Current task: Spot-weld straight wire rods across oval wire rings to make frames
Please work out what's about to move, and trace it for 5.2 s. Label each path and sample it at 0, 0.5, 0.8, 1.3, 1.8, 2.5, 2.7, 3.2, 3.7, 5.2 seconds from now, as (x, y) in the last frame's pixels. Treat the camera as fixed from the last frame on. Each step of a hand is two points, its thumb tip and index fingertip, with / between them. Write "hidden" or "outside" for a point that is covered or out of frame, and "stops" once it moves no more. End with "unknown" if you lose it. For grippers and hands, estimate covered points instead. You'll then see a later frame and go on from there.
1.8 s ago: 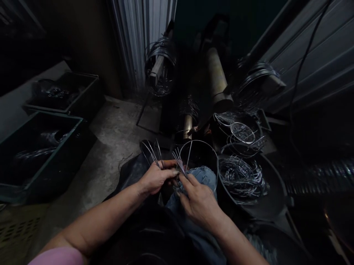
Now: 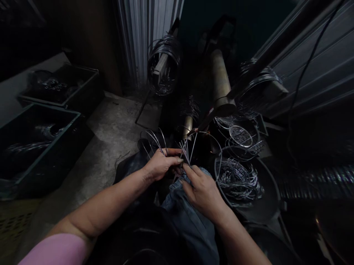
oval wire ring frame: (203, 158) (202, 161) (192, 167) (175, 169) (176, 167) (182, 156) (183, 155) (183, 155) (163, 168) (186, 160)
bunch of oval wire rings: (157, 144) (160, 145) (163, 157) (141, 162) (141, 156) (148, 146) (149, 146) (144, 156) (137, 164) (153, 137)
bunch of straight wire rods: (185, 152) (202, 158) (214, 184) (192, 171) (176, 170) (182, 159) (183, 157) (184, 148) (176, 141) (209, 167)
left hand: (185, 161)/(187, 153) (181, 165)/(185, 156) (171, 173)/(175, 164) (157, 178)/(160, 165) (157, 175)/(161, 163) (164, 162)/(168, 152) (165, 161)/(169, 152) (161, 162)/(164, 154) (147, 161)/(158, 162) (177, 146)/(177, 142)
right hand: (186, 181)/(182, 165) (192, 196)/(194, 171) (215, 211)/(209, 197) (189, 208)/(185, 187) (183, 195)/(178, 184) (190, 181)/(185, 171) (191, 181)/(185, 169) (191, 173)/(182, 163) (177, 161)/(177, 164) (202, 152)/(200, 157)

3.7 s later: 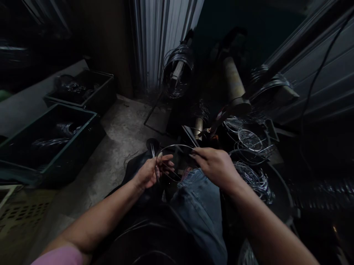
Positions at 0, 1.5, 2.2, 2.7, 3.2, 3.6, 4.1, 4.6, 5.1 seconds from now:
oval wire ring frame: (178, 162) (199, 156) (212, 160) (215, 158) hidden hidden hidden hidden hidden
oval wire ring frame: hidden hidden hidden hidden (168, 168) (180, 169) (196, 176) (195, 185) (194, 178)
bunch of oval wire rings: (154, 158) (169, 134) (184, 129) (186, 132) (161, 165) (157, 163) (164, 167) (166, 166) (170, 163)
bunch of straight wire rods: (191, 138) (221, 162) (236, 169) (237, 163) (197, 162) (199, 161) (219, 165) (244, 207) (219, 202)
left hand: (163, 154)/(172, 157) (192, 142)/(190, 140) (209, 142)/(208, 140) (204, 137)/(203, 138) (168, 183)/(178, 163) (174, 180)/(176, 165) (184, 185)/(186, 174) (181, 186)/(180, 173) (185, 180)/(183, 166)
right hand: (192, 155)/(191, 158) (214, 149)/(212, 154) (230, 155)/(227, 159) (232, 152)/(231, 153) (188, 169)/(190, 172) (192, 168)/(190, 174) (212, 174)/(206, 177) (240, 225)/(234, 210) (211, 230)/(212, 199)

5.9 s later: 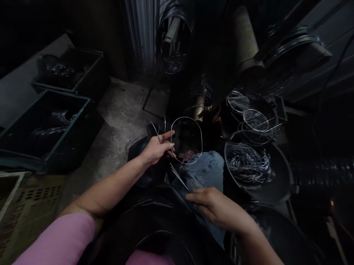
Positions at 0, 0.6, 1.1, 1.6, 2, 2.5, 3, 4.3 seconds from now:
oval wire ring frame: (186, 141) (191, 150) (201, 150) (198, 149) (203, 150) (214, 144) (218, 135) (190, 143)
bunch of oval wire rings: (159, 132) (163, 140) (173, 138) (169, 137) (171, 137) (179, 128) (180, 122) (159, 125)
bunch of straight wire rods: (179, 177) (191, 161) (201, 146) (201, 141) (190, 143) (194, 135) (198, 129) (190, 139)
left hand: (176, 145)/(175, 133) (177, 153)/(176, 141) (188, 153)/(187, 141) (184, 151)/(183, 139) (188, 154)/(190, 140) (197, 146)/(198, 134) (199, 138)/(201, 126) (173, 141)/(175, 130)
right hand: (198, 202)/(184, 202) (224, 176)/(221, 166) (193, 189)/(193, 161) (191, 179)/(192, 156) (183, 173)/(184, 155) (191, 164)/(190, 148) (196, 156)/(194, 141) (192, 168)/(192, 152)

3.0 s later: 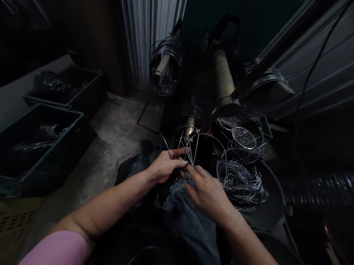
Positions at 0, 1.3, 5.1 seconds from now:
oval wire ring frame: (207, 160) (181, 167) (182, 152)
bunch of oval wire rings: (171, 146) (149, 149) (144, 172)
bunch of straight wire rods: (189, 153) (181, 163) (202, 192)
left hand: (189, 164)/(191, 150) (164, 166)/(167, 153) (157, 178)/(161, 177)
right hand: (187, 182)/(185, 165) (183, 195)/(183, 177) (202, 191)/(201, 179)

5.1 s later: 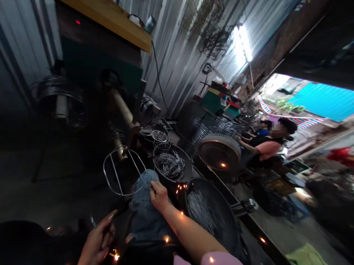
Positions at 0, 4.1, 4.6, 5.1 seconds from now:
oval wire ring frame: (125, 172) (110, 175) stops
bunch of straight wire rods: (153, 188) (166, 185) (192, 158) (215, 134)
left hand: (113, 213)/(116, 210) (117, 201)/(118, 199) unknown
right hand: (153, 188)/(148, 181) (169, 193)/(162, 190) (188, 166)/(187, 153) (211, 132)/(211, 128)

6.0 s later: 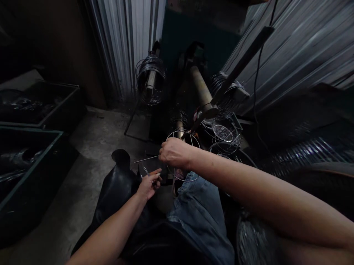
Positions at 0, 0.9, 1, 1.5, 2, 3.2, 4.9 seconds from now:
oval wire ring frame: (184, 156) (185, 168) (185, 167) (185, 160) (188, 156) (197, 160) hidden
bunch of oval wire rings: (146, 173) (156, 155) (157, 154) (155, 149) (155, 146) (172, 137) hidden
bunch of straight wire rods: (149, 158) (202, 162) (201, 160) (202, 150) (205, 154) (218, 166) (180, 168)
left hand: (159, 175)/(161, 170) (171, 164)/(170, 159) (172, 162)/(170, 157) (172, 156)/(170, 151) (174, 149)/(172, 145) (192, 149)/(186, 144) unknown
right hand: (165, 157)/(165, 158) (198, 159)/(195, 162) (195, 159)/(195, 162) (194, 151)/(195, 155) (195, 145)/(197, 149) (213, 154)/(209, 156) (173, 180)/(172, 177)

